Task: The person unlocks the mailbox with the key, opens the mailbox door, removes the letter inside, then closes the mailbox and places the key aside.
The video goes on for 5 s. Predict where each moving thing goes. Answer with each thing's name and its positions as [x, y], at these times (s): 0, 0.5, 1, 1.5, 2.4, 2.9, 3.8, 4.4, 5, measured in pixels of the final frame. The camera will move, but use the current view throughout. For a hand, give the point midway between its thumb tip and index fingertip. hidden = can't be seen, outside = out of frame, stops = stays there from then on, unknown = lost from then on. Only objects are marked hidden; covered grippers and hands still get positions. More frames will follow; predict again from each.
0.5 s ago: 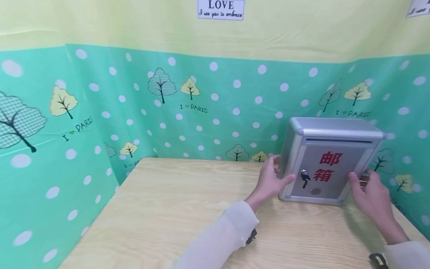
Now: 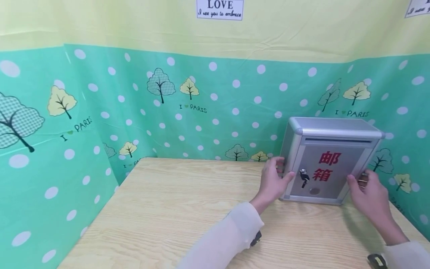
silver metal mailbox: [327, 160] [327, 160] [327, 160] [327, 156] [313, 144] [290, 140] [256, 141] [247, 146] [246, 147]
black-headed keys on a ring: [304, 178] [304, 178] [304, 178] [303, 175] [287, 164] [266, 159] [235, 158] [228, 161] [227, 162]
left hand: [289, 166] [290, 170] [290, 169] [289, 165] [273, 155] [253, 150] [223, 150] [217, 154] [215, 155]
right hand: [357, 174] [359, 175] [357, 175] [357, 173] [341, 161] [318, 155] [281, 156] [272, 158] [270, 158]

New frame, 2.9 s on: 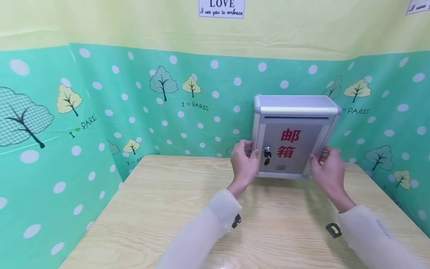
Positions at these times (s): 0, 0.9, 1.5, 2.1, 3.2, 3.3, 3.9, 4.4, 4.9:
silver metal mailbox: [291, 136] [257, 138] [249, 142] stops
black-headed keys on a ring: [267, 155] [236, 155] [230, 157] stops
left hand: [254, 147] [225, 147] [219, 150] [217, 151] stops
right hand: [318, 152] [282, 152] [273, 154] [271, 155] [268, 156] [263, 158] [235, 161] [223, 158] [223, 159]

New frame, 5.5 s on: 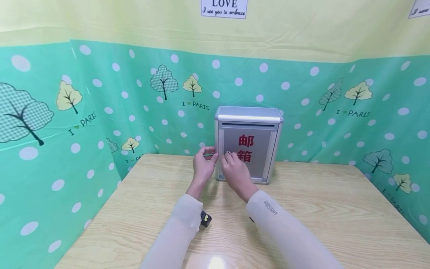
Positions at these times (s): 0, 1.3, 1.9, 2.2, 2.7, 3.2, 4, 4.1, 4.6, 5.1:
black-headed keys on a ring: [228, 158] [227, 159] [228, 159] [229, 160] [230, 162] [232, 165] [235, 169] [236, 170] [239, 173] [242, 176]
right hand: [222, 160] [223, 157] [223, 157] [223, 158] [224, 160] [225, 165] [229, 170] [230, 171] [233, 175] [238, 178]

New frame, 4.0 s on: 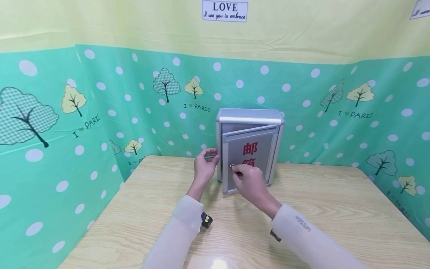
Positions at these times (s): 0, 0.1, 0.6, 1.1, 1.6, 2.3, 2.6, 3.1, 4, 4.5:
black-headed keys on a ring: [236, 171] [237, 172] [240, 174] [243, 178] [247, 184] [258, 190] [263, 192] [274, 194] [292, 198] [294, 197]
right hand: [231, 172] [231, 172] [234, 176] [239, 180] [245, 184] [255, 190] [261, 191] [270, 194] [288, 195] [290, 194]

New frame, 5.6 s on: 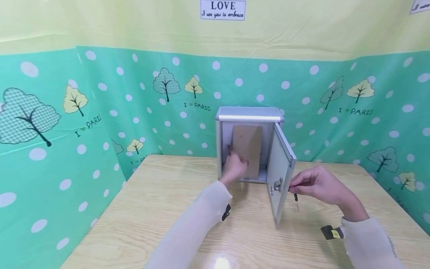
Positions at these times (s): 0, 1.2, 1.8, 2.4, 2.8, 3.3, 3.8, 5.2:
brown paper envelope: [247, 152] [251, 149] [252, 150] [249, 150] [236, 149] [218, 143] [200, 134] [193, 157]
left hand: [237, 155] [240, 147] [242, 151] [235, 154] [220, 152] [203, 142] [182, 133] [177, 152]

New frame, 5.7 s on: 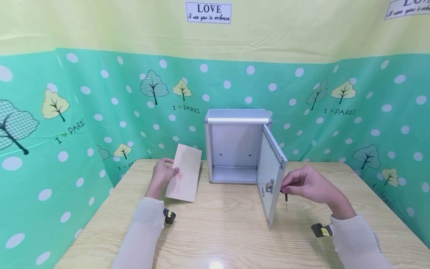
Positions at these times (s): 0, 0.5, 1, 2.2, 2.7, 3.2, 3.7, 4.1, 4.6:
brown paper envelope: [184, 173] [185, 180] [184, 181] [188, 189] stops
left hand: [172, 167] [174, 173] [173, 175] [171, 175] [178, 168] [189, 163] [199, 156] [202, 153] [205, 155]

